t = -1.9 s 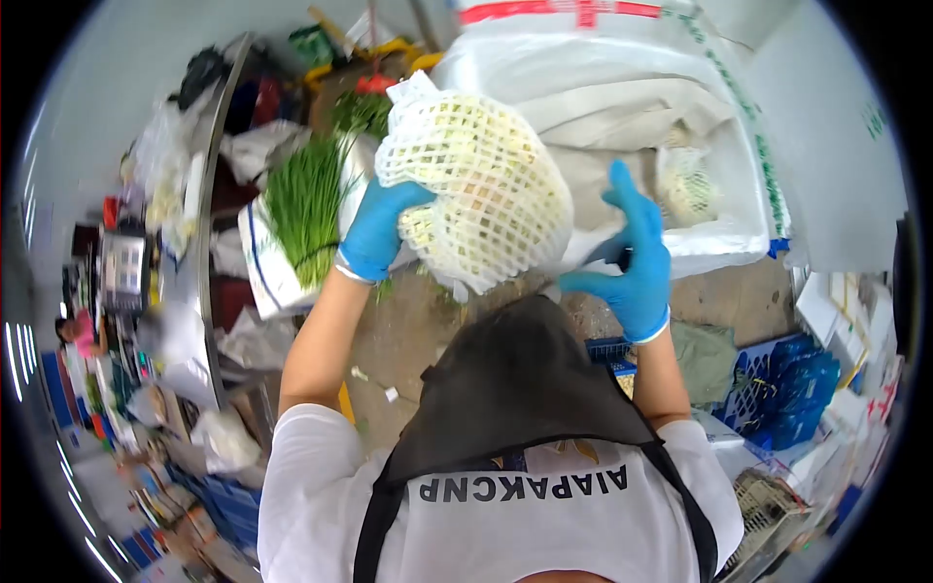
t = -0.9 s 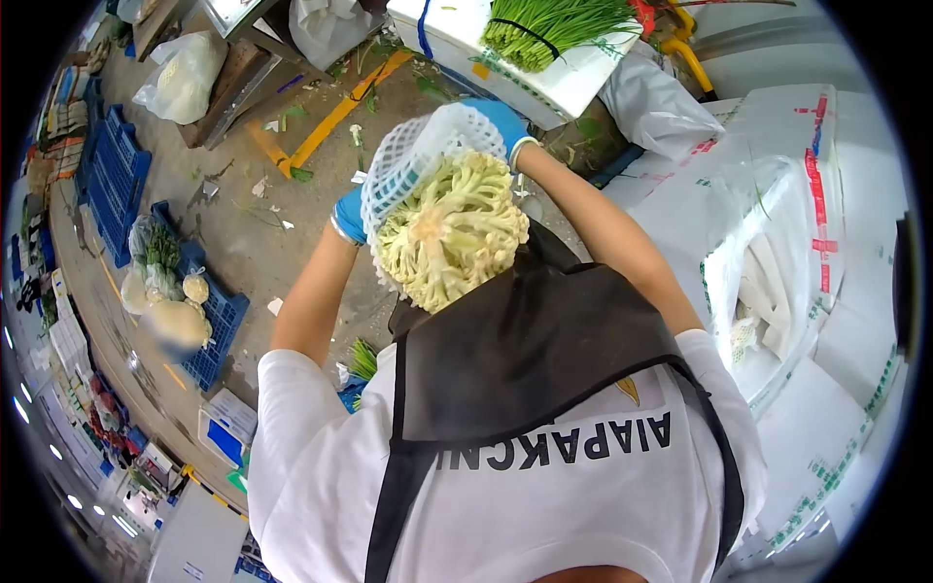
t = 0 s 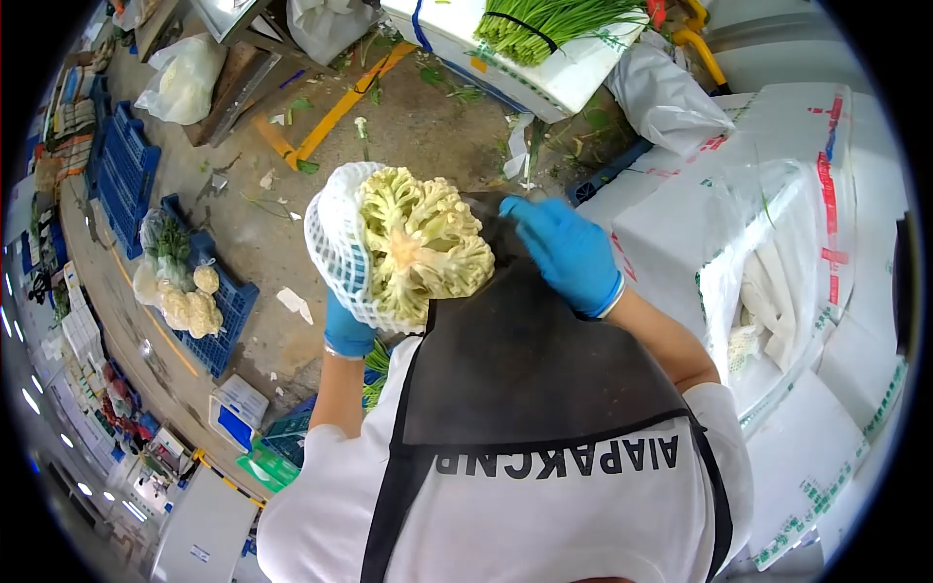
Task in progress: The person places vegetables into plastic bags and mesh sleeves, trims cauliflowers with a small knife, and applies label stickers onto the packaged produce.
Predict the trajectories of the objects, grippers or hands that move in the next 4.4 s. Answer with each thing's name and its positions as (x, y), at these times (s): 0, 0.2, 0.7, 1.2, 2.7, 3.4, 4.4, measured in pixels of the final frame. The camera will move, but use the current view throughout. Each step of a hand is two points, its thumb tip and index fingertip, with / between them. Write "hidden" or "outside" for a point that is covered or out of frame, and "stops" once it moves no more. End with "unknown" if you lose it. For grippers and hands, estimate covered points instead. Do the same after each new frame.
cauliflower head: (420, 245) (425, 247) (432, 241) (453, 238) (484, 237) (496, 247) (503, 236)
white foam mesh sleeve: (341, 245) (347, 240) (358, 225) (402, 179) (457, 172) (490, 172) (490, 168)
small curved knife: hidden (463, 229) (485, 213) (556, 163) (526, 285) (510, 220) (547, 212)
left hand: (350, 256)/(362, 233) (361, 259)/(370, 234) (369, 247)/(374, 217) (427, 231)/(433, 180) (467, 207)/(486, 167) (502, 208)/(528, 173) (457, 105)/(522, 140)
right hand: (529, 231)/(513, 202) (514, 247)/(484, 221) (531, 228)/(505, 199) (564, 187)/(566, 175) (536, 257)/(533, 261) (548, 240)/(542, 241) (545, 226)/(543, 176)

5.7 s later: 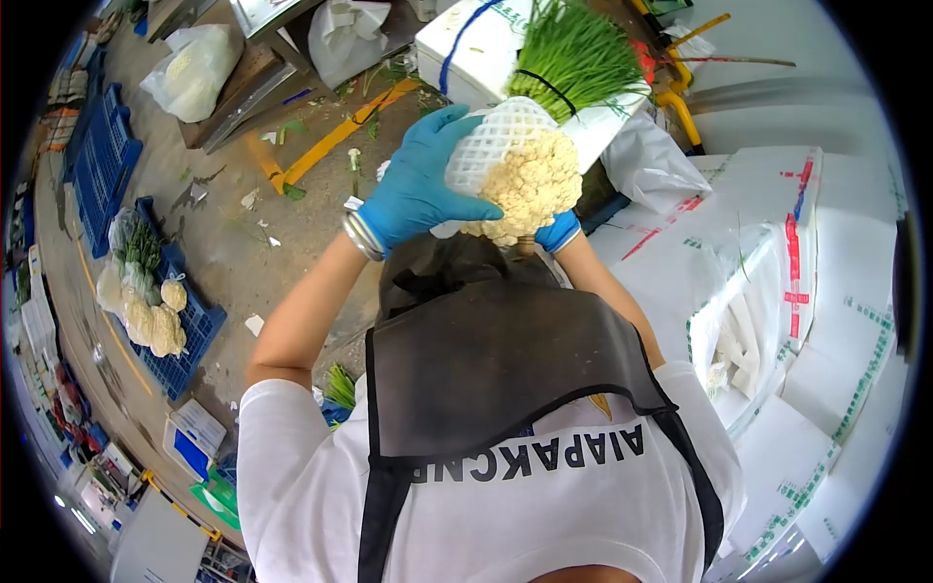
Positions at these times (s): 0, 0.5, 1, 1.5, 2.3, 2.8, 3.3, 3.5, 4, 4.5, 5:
cauliflower head: (525, 182) (415, 165) (345, 74) (304, 50) (263, 50) (269, 61) (276, 48) (284, 52) (292, 54) (282, 56) (291, 46)
white foam mesh sleeve: (488, 143) (340, 158) (293, 102) (256, 62) (228, 55) (230, 59) (236, 50) (248, 52) (259, 50) (238, 57) (218, 61)
small curved knife: hidden hidden (374, 51) (335, 24) (282, 25) (323, 32) (298, 43) (302, 49) (313, 63) (331, 12) (350, 44)
left hand: (485, 189)/(472, 118) (372, 149)/(383, 81) (328, 65)/(321, 60) (289, 54)/(274, 45) (241, 55)/(233, 41) (247, 62)/(245, 50) (257, 54)/(248, 39) (266, 60)/(254, 40) (273, 64)/(263, 36) (257, 58)/(255, 45) (226, 27)/(252, 30)
right hand: (529, 167)/(499, 144) (423, 181)/(397, 161) (360, 73)/(367, 45) (324, 38)/(334, 20) (257, 50)/(298, 13) (308, 40)/(337, 23) (305, 47)/(321, 48) (308, 51)/(326, 59) (325, 72)/(305, 63) (342, 9)/(341, 35) (314, 12)/(315, 26)

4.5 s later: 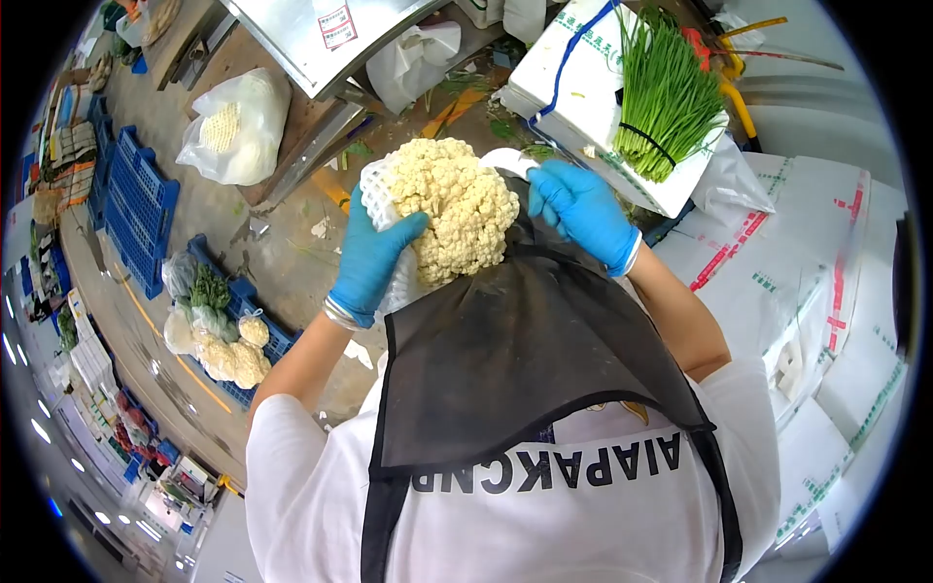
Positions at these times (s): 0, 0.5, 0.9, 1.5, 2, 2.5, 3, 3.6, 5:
cauliflower head: (449, 207) (448, 181) (537, 119) (492, 149) (272, 229) (280, 256) (242, 147) (193, 122) (215, 127)
white foam mesh sleeve: (380, 204) (361, 218) (364, 141) (494, 234) (333, 257) (240, 216) (230, 122) (180, 129) (205, 130)
small curved knife: (516, 163) (542, 202) (583, 188) (609, 153) (290, 181) (247, 152) (295, 18) hidden outside
left hand: (422, 219)/(388, 173) (354, 172)/(382, 158) (332, 120)/(331, 103) (412, 185)/(432, 176) (239, 207)/(249, 198) (203, 244)/(210, 221) (212, 182)/(222, 176) (196, 142)/(181, 147) (204, 146)/(215, 154)
right hand: (538, 170)/(537, 202) (482, 149)/(460, 140) (578, 109)/(541, 97) (533, 144)/(499, 78) (309, 225)/(239, 175) (235, 194)/(229, 162) (258, 57)/(267, 65) (190, 101)/(196, 92) (201, 115)/(208, 102)

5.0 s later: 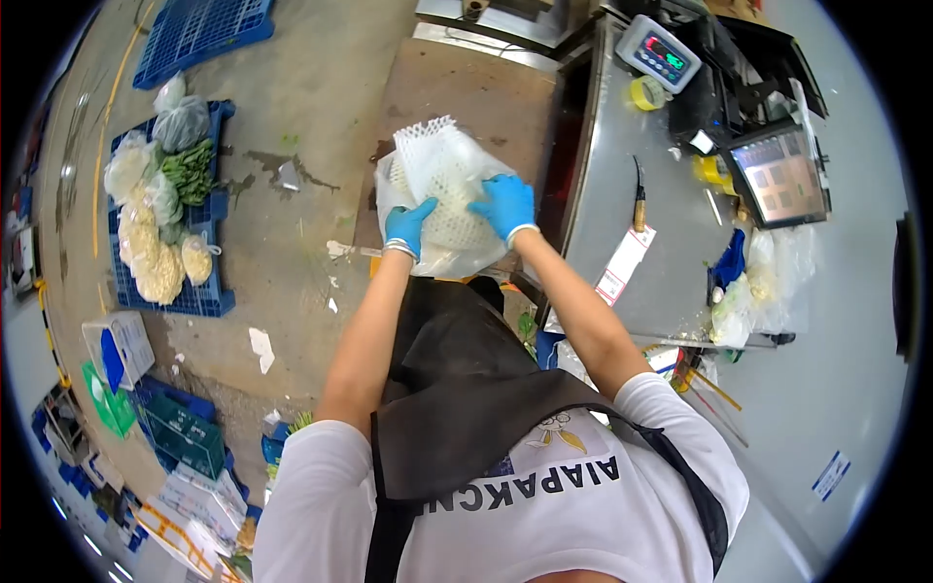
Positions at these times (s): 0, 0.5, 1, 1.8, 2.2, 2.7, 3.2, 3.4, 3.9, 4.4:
cauliflower head: (458, 207) (451, 226) (465, 200) hidden hidden hidden hidden hidden hidden hidden
white foam mesh sleeve: (443, 182) (442, 208) (469, 196) hidden hidden hidden hidden hidden hidden hidden
left hand: (427, 205)/(412, 205) (416, 229)/(426, 222) (407, 233)/(411, 209) (461, 214)/(465, 175) (466, 221)/(464, 207) (446, 195)/(453, 181) (472, 209)/(466, 202) (468, 221)/(456, 211) (475, 221)/(470, 218) (535, 266)/(538, 253)
right hand: (478, 198)/(493, 189) (495, 177)/(484, 180) (400, 214)/(394, 215) (461, 213)/(459, 211) (483, 181)/(491, 177) (486, 190)/(487, 191) (476, 212)/(481, 204) (485, 205)/(484, 196) (463, 178)/(469, 178) (577, 268)/(582, 254)

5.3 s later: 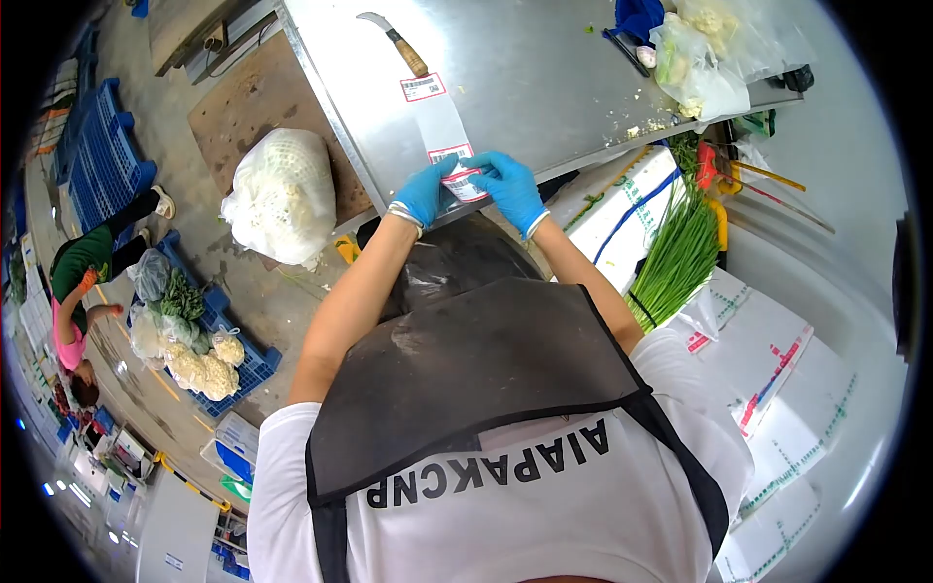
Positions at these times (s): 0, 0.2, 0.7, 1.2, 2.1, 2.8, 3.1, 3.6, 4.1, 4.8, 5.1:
white plastic bag of cauliflowers: (280, 195) (280, 195) (280, 195) (280, 195) (263, 205) (246, 223) (252, 259) (181, 378) (130, 406) (162, 398) (162, 398)
red and white label sticker: (466, 188) (467, 188) (457, 177) (446, 179) (279, 147) (255, 160) (302, 191) (174, 336) hidden hidden hidden
left hand: (452, 155)/(461, 159) (456, 154)/(464, 159) (440, 151)/(449, 152) (432, 148)/(444, 151) (278, 196)/(261, 201) (247, 224)/(249, 222) (267, 274)/(274, 271) (189, 370)/(190, 370) (138, 376)/(139, 369) (377, 342)/(385, 340) (458, 332)/(461, 330)
right hand: (473, 179)/(470, 159) (479, 177)/(479, 168) (489, 164)/(489, 161) (441, 171)/(438, 156) (283, 138)/(292, 126) (254, 186)/(249, 155) (292, 197)/(302, 175) (210, 305)/(214, 281) (250, 343)/(255, 328) (439, 363)/(443, 354) (497, 329)/(492, 328)

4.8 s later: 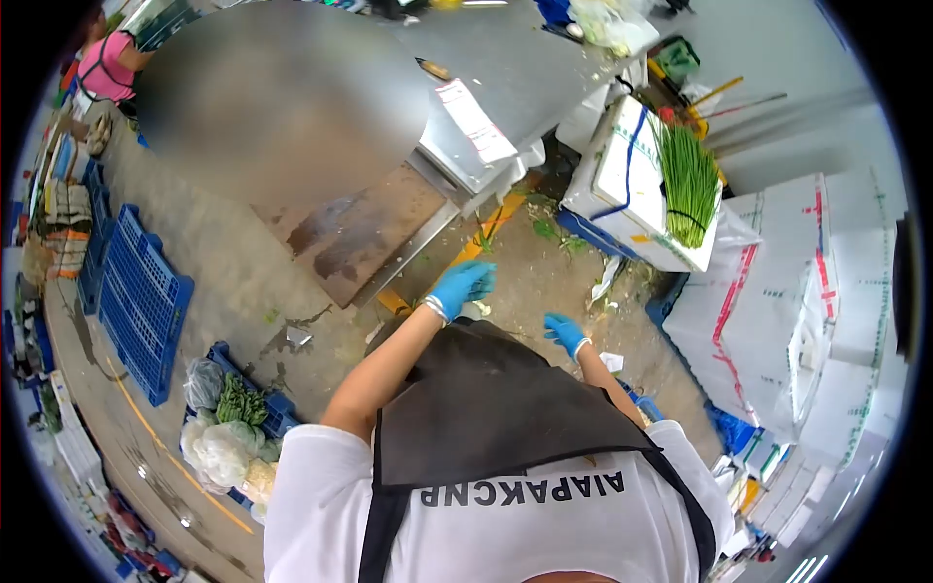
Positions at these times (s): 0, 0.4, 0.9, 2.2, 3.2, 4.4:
clear plastic bag: hidden hidden hidden (742, 279) (786, 268) (790, 241)
cauliflower in mesh sleeve: hidden hidden hidden (794, 372) (794, 372) (814, 299)
left hand: (487, 267)/(493, 271) (555, 231)/(556, 235) (567, 152)/(567, 153) (715, 231)/(712, 228) (790, 247)/(786, 247) (794, 223)/(786, 227)
right hand: (546, 321)/(545, 319) (582, 276)/(577, 281) (558, 134)/(553, 130) (761, 314)/(758, 307) (809, 339)/(812, 349) (831, 318)/(828, 305)

